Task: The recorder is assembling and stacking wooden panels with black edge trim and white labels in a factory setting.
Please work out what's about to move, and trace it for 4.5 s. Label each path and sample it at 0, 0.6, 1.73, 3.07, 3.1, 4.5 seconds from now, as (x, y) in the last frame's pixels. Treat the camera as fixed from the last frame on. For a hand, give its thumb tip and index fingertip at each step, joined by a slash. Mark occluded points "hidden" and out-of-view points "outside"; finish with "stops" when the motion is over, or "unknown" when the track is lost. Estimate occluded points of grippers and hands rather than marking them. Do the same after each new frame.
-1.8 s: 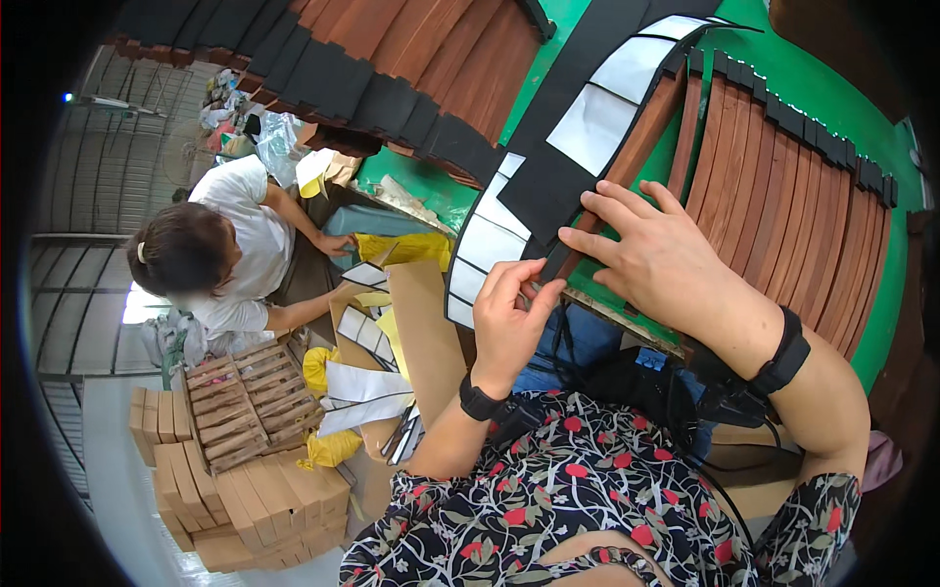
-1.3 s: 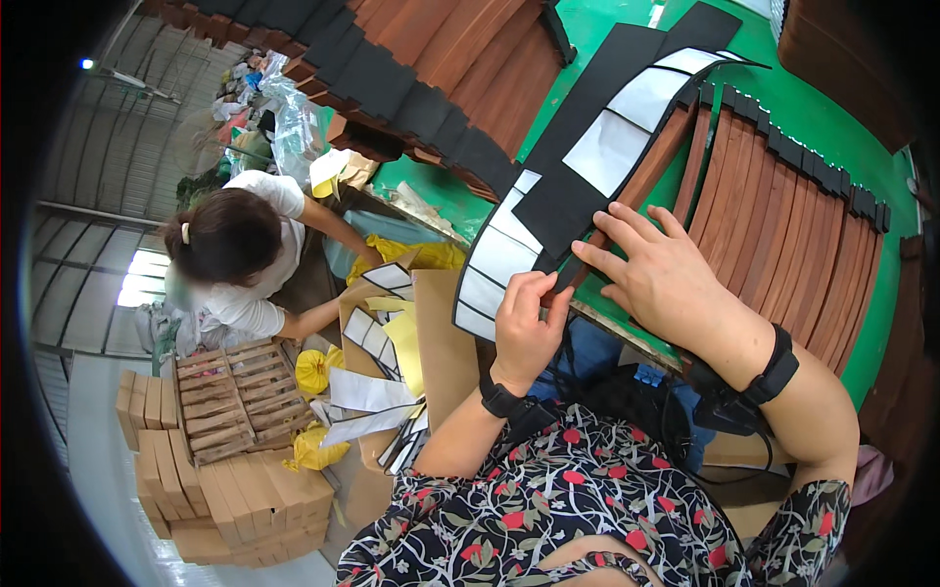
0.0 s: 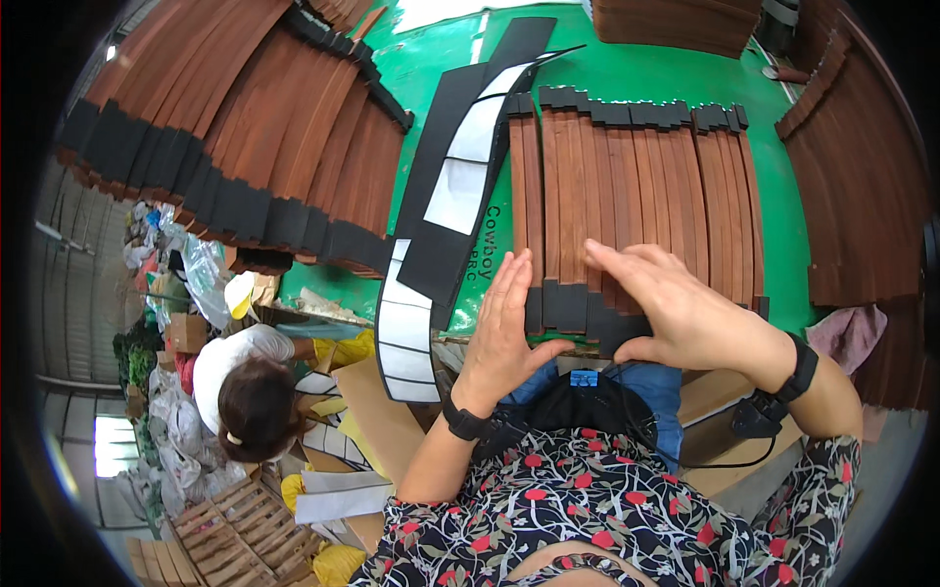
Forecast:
small black foam pad: (551, 304) (540, 317) (546, 314) (554, 327) (554, 327) (563, 332)
row of black-tipped wooden slats: (646, 213) (644, 214) (633, 202) (631, 202) (632, 202) (650, 210)
left hand: (565, 343)/(529, 259) (556, 350)/(532, 277) (565, 381)/(504, 259) (535, 359)/(534, 285) (537, 360)/(537, 284) (559, 362)/(541, 289)
right hand: (626, 349)/(595, 248) (626, 376)/(610, 271) (623, 374)/(604, 324) (587, 385)/(572, 310) (584, 383)/(570, 307) (557, 355)/(565, 334)

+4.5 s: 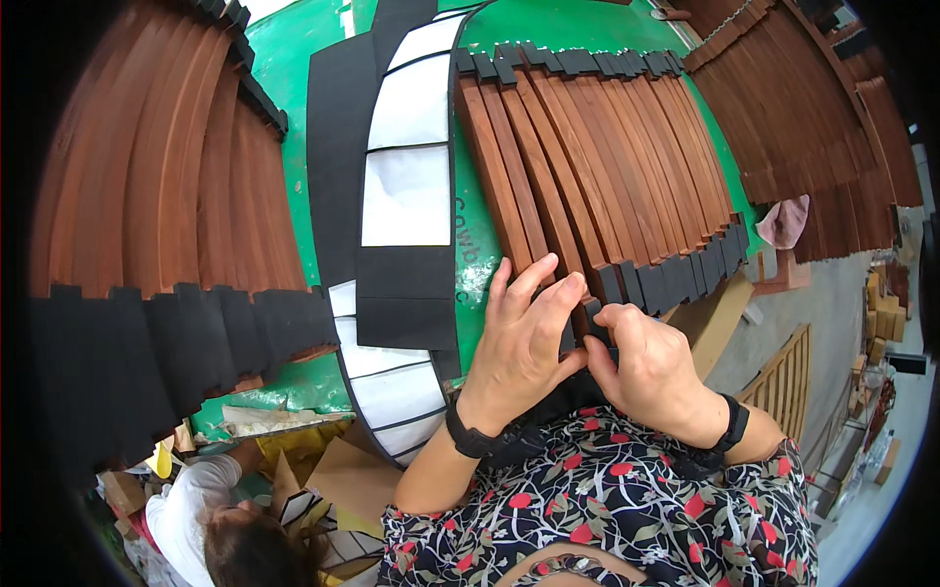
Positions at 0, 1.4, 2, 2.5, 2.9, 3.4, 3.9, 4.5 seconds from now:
wooden slat with black-padded ends: (543, 176) (549, 190) (547, 195) (547, 195) (547, 195) (539, 190) (536, 176) (525, 176)
small black foam pad: (593, 316) (589, 299) (605, 331) (604, 363) (641, 366) (566, 338) (562, 331) (564, 327)
left hand: (584, 346)/(582, 280) (580, 334)/(584, 271) (573, 344)/(556, 326) (605, 393)/(587, 374) (641, 390)/(629, 375) (573, 349)/(560, 350) (575, 336)/(562, 346) (568, 340)/(558, 346)
right hand: (594, 341)/(608, 317) (620, 315)/(608, 298) (610, 361)/(622, 349) (621, 397)/(634, 382) (678, 385)/(696, 373) (620, 301)/(574, 268) (620, 303)/(583, 275) (607, 305)/(587, 277)

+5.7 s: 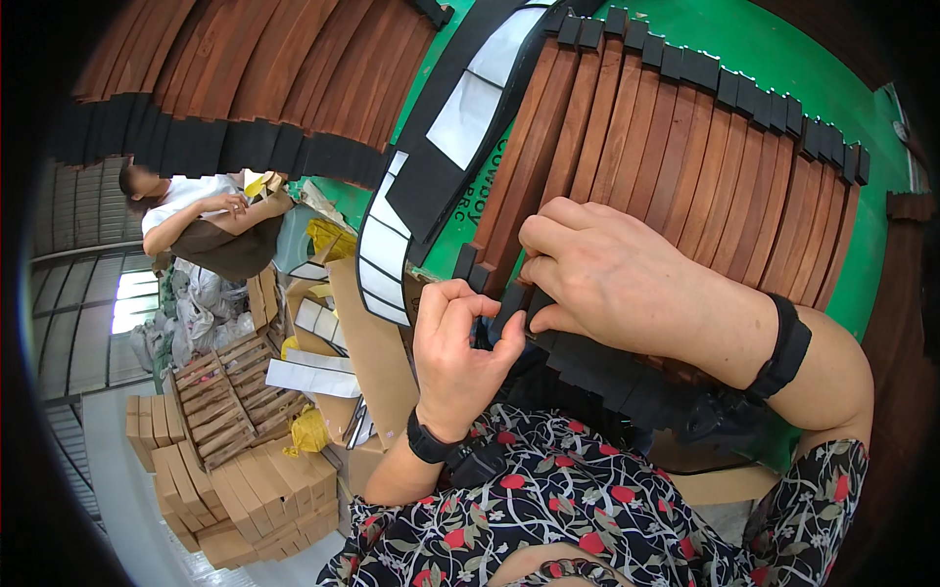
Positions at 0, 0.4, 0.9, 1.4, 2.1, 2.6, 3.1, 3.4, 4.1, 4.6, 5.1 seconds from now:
wooden slat with black-padded ends: hidden (566, 156) (566, 155) (565, 157) (565, 159) (562, 167) (561, 167) (561, 164) (563, 167) (557, 170) (544, 197)
small black foam pad: (510, 308) (511, 307) (511, 304) (511, 306) (501, 314) (486, 327) (483, 330) (482, 332) (474, 350) (457, 356) (429, 394)
left hand: (504, 318)/(488, 307) (506, 316)/(488, 307) (504, 315)/(488, 306) (504, 315)/(488, 306) (504, 315)/(488, 304) (511, 335)/(488, 309) (514, 328)/(495, 316) (513, 329)/(494, 314) (519, 330)/(497, 324) (514, 324)/(512, 309) (492, 314)/(444, 244)

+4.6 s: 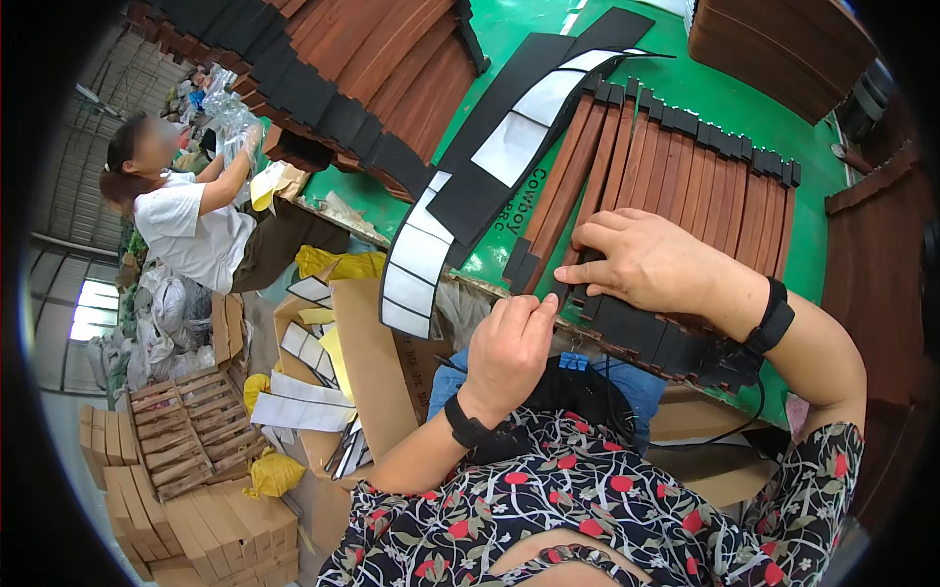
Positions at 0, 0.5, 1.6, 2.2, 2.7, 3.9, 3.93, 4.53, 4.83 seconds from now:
row of black-tipped wooden slats: (698, 213) (698, 213) (679, 226) (679, 227) (672, 227) (676, 222) (679, 224) (676, 222) (671, 218)
left hand: (546, 319)/(550, 301) (533, 306)/(508, 235) (575, 315)/(607, 260) (604, 358)/(633, 289) (620, 351)/(649, 298) (565, 302)/(580, 235) (567, 305)/(583, 239) (572, 305)/(587, 248) (586, 330)/(617, 259)
right hand: (596, 300)/(568, 279) (616, 322)/(591, 243) (608, 344)/(632, 282) (680, 388)/(747, 321) (662, 376)/(720, 324) (588, 333)/(620, 261) (585, 330)/(614, 259) (589, 337)/(622, 247) (656, 380)/(722, 298)

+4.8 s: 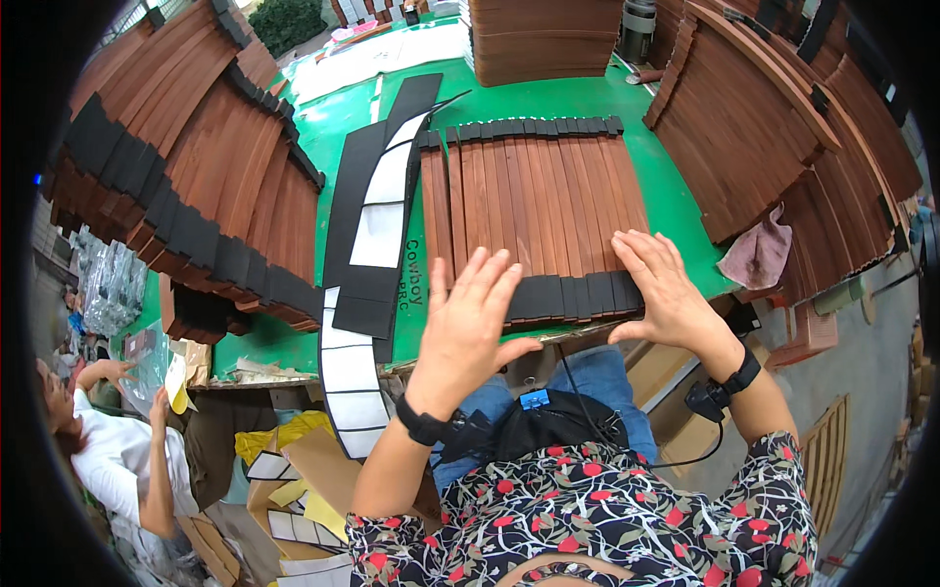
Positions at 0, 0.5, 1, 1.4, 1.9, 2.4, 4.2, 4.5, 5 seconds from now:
curved wooden board with white end: hidden (776, 77) (776, 77) (743, 49) (533, 238) (485, 289) (533, 153) (584, 97) (572, 276)
left hand: (528, 342)/(515, 267) (570, 320)/(575, 270) (583, 328)/(592, 278) (479, 327)/(429, 284) (453, 335)/(376, 322) (447, 340)/(367, 335) (416, 349)/(357, 337) (419, 346)/(364, 329) (416, 349)/(366, 329)
right hand: (611, 340)/(614, 239) (600, 322)/(607, 256) (722, 160)/(737, 110) (752, 78)/(771, 77) (643, 264)/(611, 234) (588, 303)/(552, 285) (628, 217)/(600, 182) (665, 192)/(635, 157) (630, 298)/(610, 275)

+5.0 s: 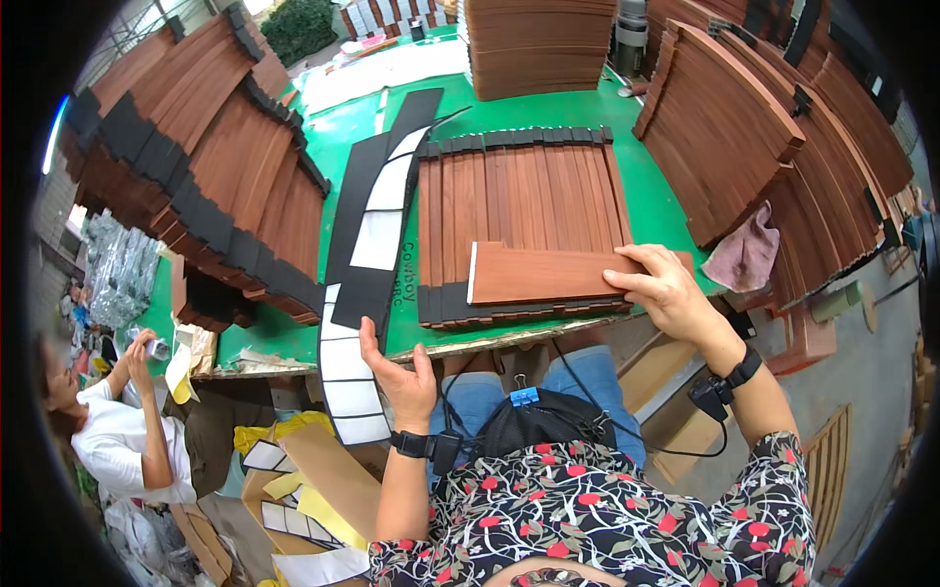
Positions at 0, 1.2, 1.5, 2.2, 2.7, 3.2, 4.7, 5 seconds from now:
row of black-tipped wooden slats: (524, 216) (524, 216) (524, 216) (523, 215) (536, 238) (536, 237) (527, 211) (527, 211)
curved wooden board with white end: (573, 274) (540, 97) (610, 107) (619, 129) (619, 154) (625, 146) (521, 100) (521, 131)
black foam strip with white backing patches: (378, 239) (378, 239) (370, 216) (373, 226) stops
left hand: (413, 348)/(361, 325) (418, 283)/(384, 247) (437, 184)/(410, 166) (460, 179)/(418, 144) (584, 172)/(586, 131) (589, 161)/(590, 124) (614, 291)/(633, 239) (617, 290)/(634, 241)
right hand: (632, 298)/(612, 273) (609, 166)/(599, 131) (633, 144)/(634, 131) (644, 176)/(646, 155) (634, 199)/(640, 179) (635, 181)/(627, 174) (599, 134)/(576, 110) (589, 149)/(562, 127)

